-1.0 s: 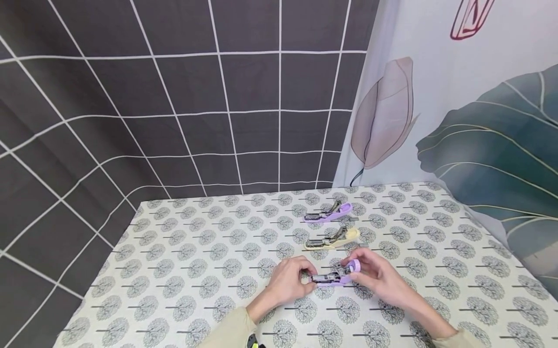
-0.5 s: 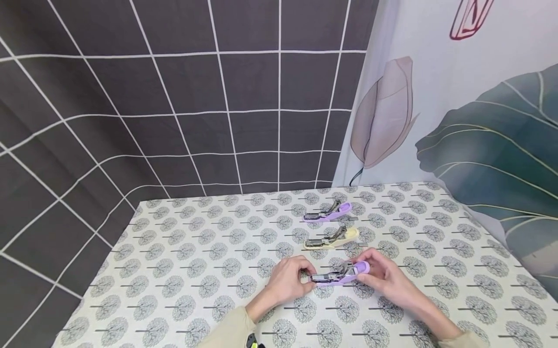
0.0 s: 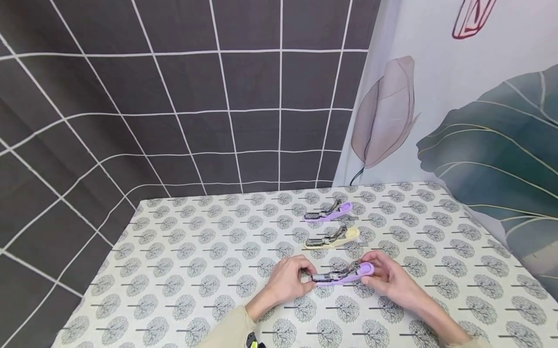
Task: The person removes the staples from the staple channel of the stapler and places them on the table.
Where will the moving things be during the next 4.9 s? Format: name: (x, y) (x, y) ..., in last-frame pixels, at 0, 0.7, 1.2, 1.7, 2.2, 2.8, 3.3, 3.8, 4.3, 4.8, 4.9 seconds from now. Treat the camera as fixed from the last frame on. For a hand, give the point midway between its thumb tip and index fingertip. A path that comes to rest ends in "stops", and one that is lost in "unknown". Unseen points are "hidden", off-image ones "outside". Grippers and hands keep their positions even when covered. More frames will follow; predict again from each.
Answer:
strip of staples: hidden hidden hidden hidden hidden (323, 274) (331, 271) (340, 267) (351, 261) (361, 256) (363, 255)
right hand: (366, 272) (335, 279) (329, 282) (327, 280) (325, 280) (325, 278) (331, 277) (339, 272) (353, 263) (370, 256) (373, 256)

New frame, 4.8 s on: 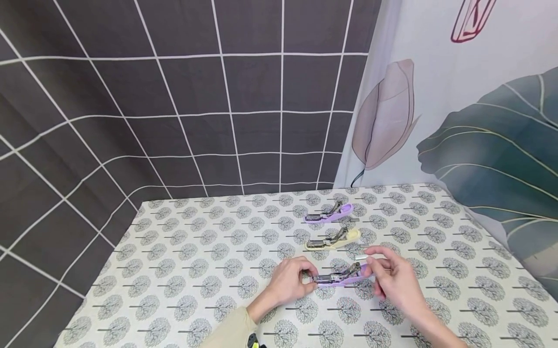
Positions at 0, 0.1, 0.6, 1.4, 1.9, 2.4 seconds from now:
strip of staples: (362, 257) (364, 256) (377, 258) (383, 268) (380, 274) hidden
right hand: (371, 257) (374, 257) (386, 258) (390, 268) (388, 276) (388, 281)

